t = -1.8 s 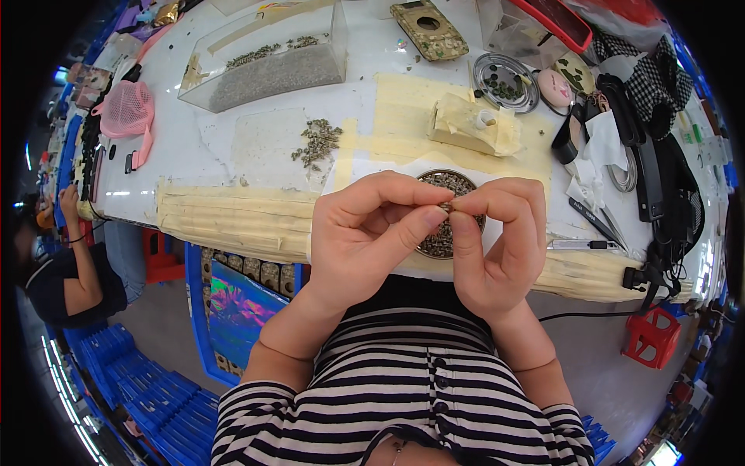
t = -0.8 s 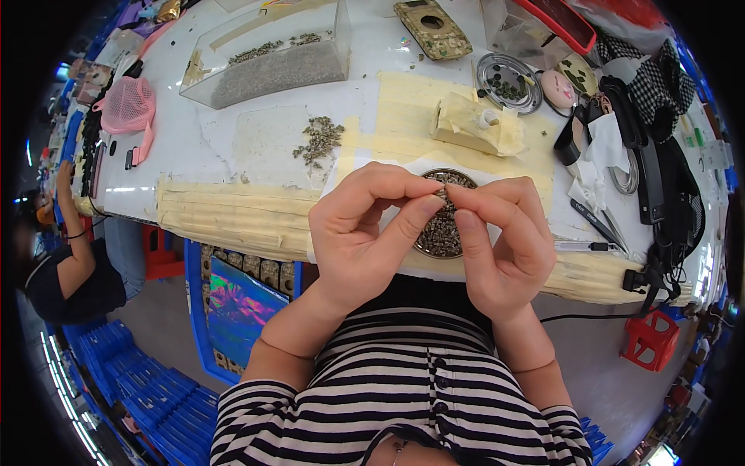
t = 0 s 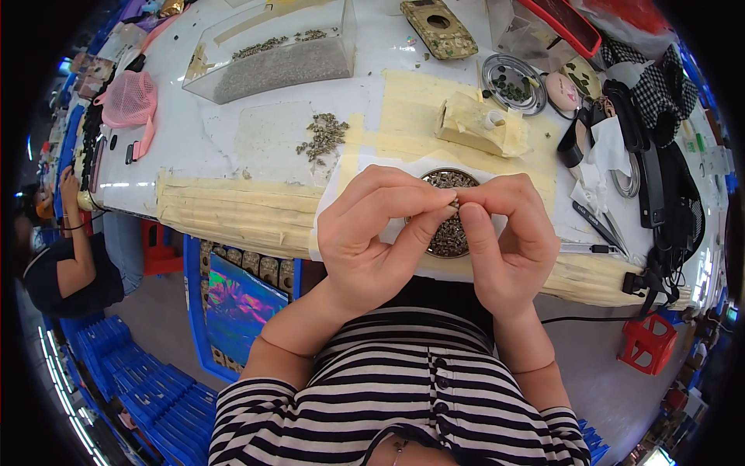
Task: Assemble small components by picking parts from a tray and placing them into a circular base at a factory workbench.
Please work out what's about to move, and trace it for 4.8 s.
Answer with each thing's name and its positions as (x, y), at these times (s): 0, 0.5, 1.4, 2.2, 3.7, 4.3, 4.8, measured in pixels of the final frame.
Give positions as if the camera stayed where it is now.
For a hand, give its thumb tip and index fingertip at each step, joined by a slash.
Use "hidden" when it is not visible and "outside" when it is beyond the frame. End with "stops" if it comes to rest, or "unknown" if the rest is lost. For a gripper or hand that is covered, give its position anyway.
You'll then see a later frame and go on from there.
tiny camouflage model part: (455, 203) (396, 157) (368, 129) hidden hidden hidden hidden
tiny camouflage model part: hidden hidden hidden (449, 210) (447, 196) (436, 191) (437, 186)
left hand: (442, 210)/(445, 195) (383, 170)/(387, 153) (359, 138)/(361, 127) (437, 213)/(436, 169) (426, 205)/(429, 190) (422, 202)/(422, 185) (426, 196)/(424, 180)
right hand: (459, 208)/(461, 194) (465, 208)/(464, 196) (458, 209)/(458, 197) (449, 209)/(459, 204) (456, 211)/(460, 197) (498, 242)/(504, 227) (644, 455)/(644, 446)

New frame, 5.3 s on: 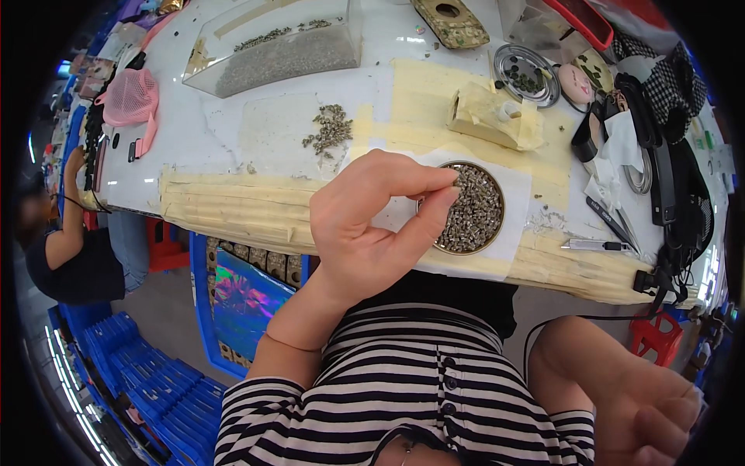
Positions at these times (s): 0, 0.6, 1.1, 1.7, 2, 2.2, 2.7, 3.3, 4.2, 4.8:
thin wooden applicator stick: (514, 114) (512, 112) (540, 154) (529, 155) (529, 153) (529, 154) (521, 110) (529, 114) stops
tiny camouflage model part: (456, 182) (465, 162) (469, 166) (473, 170) (474, 169) (473, 169) (465, 163) (474, 174) (469, 179) (487, 188)
left hand: (442, 191)/(444, 175) (445, 176)/(453, 153) unknown
right hand: outside (525, 126)/(529, 108) (545, 142)/(547, 147) (530, 140)/(536, 147) (531, 139)/(537, 147) (539, 138)/(541, 146) (533, 109)/(545, 109) (473, 184)/(481, 178) (470, 193)/(480, 176) (481, 195)/(491, 189)

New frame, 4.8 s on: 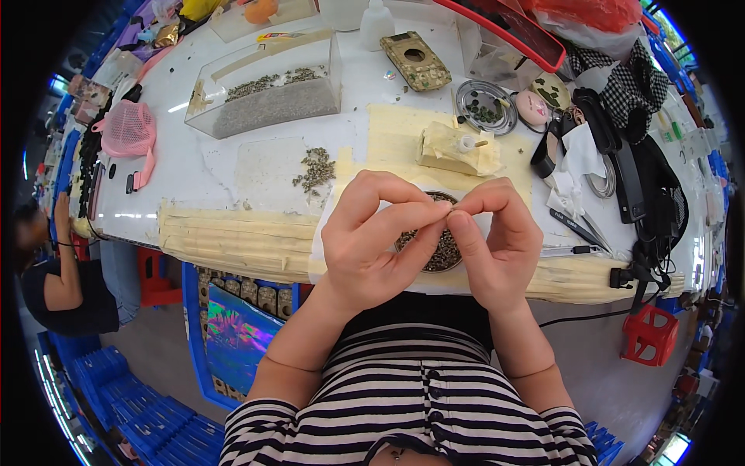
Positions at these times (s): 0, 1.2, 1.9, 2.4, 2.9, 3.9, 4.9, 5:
thin wooden applicator stick: (481, 143) (481, 143) (481, 143) (481, 143) (480, 144) (482, 173) (482, 141) (482, 141)
tiny camouflage model part: (449, 211) (448, 211) (446, 206) (441, 204) (437, 201) hidden (436, 206) (437, 205)
left hand: (433, 218)/(442, 204) (428, 218)/(436, 204) (429, 213)/(435, 199) (428, 211)/(432, 195) (424, 210)/(428, 196) unknown
right hand: (445, 218)/(453, 211) (436, 222)/(441, 207) (437, 221)/(441, 206) (441, 217)/(450, 196) (491, 152)/(497, 142) (486, 177)/(492, 177) (432, 210)/(439, 206) (435, 209)/(446, 201)

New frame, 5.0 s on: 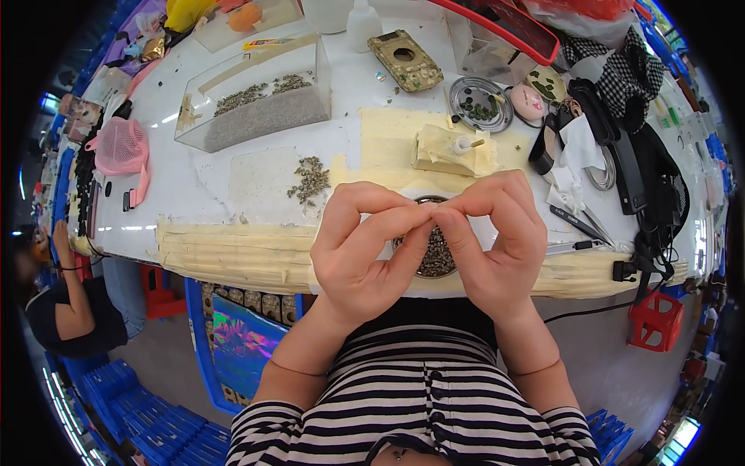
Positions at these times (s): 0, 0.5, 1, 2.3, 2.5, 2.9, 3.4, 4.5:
tiny camouflage model part: (434, 211) (432, 209) (426, 210) (445, 214) (427, 212) (443, 219) (432, 209) (449, 220)
left hand: (422, 219)/(426, 207) (421, 217)/(422, 204) (422, 217)/(424, 204) (427, 225)/(435, 212) (419, 217)/(420, 205) (425, 228)/(435, 216) (419, 216)/(422, 206) (431, 227)/(437, 219)
right hand: (433, 215)/(443, 206) (431, 226)/(433, 200) (436, 227)/(437, 205) (442, 229)/(442, 212) (435, 232)/(433, 211) (436, 230)/(431, 207) (434, 229)/(437, 203) (444, 230)/(439, 215)

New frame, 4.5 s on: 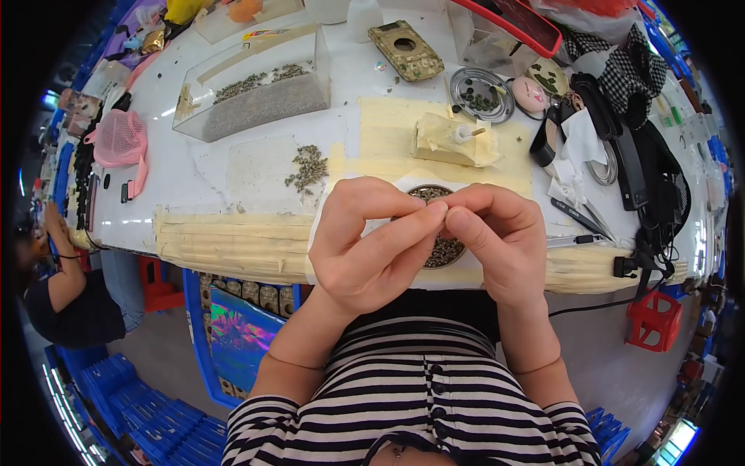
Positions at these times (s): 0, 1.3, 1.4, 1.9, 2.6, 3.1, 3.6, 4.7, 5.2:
tiny camouflage model part: (447, 209) (439, 205) (445, 208) (432, 202) (435, 204) (434, 202) (441, 199) (436, 200) (434, 199)
left hand: (428, 217)/(435, 208) (422, 215)/(429, 201) (424, 218)/(436, 207) (423, 213)/(423, 200) (426, 213)/(425, 202) (422, 208)/(419, 195) (427, 207)/(426, 194) unknown
right hand: (442, 219)/(437, 203) (433, 215)/(433, 185) (439, 218)/(432, 190) (428, 215)/(433, 187) (435, 212)/(437, 191) (436, 211)/(437, 186) (448, 211)/(447, 192) (437, 222)/(439, 193) (432, 226)/(436, 190)

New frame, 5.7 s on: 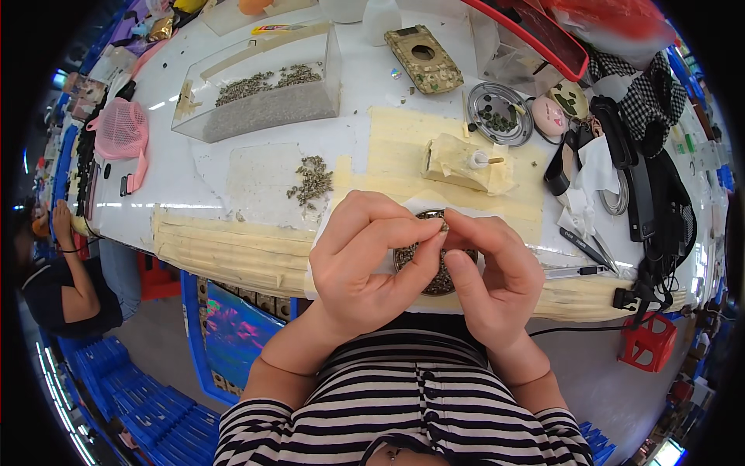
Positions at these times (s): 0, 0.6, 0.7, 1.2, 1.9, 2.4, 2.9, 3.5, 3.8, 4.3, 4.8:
right hand: (442, 257)/(449, 216) (444, 258)/(452, 214) (444, 256)/(453, 210) (439, 257)/(448, 213) (441, 257)/(451, 211) (450, 249)/(446, 211) (445, 256)/(447, 214) (446, 258)/(454, 209) (444, 259)/(449, 213) (446, 256)/(447, 212) (459, 252)/(461, 211)

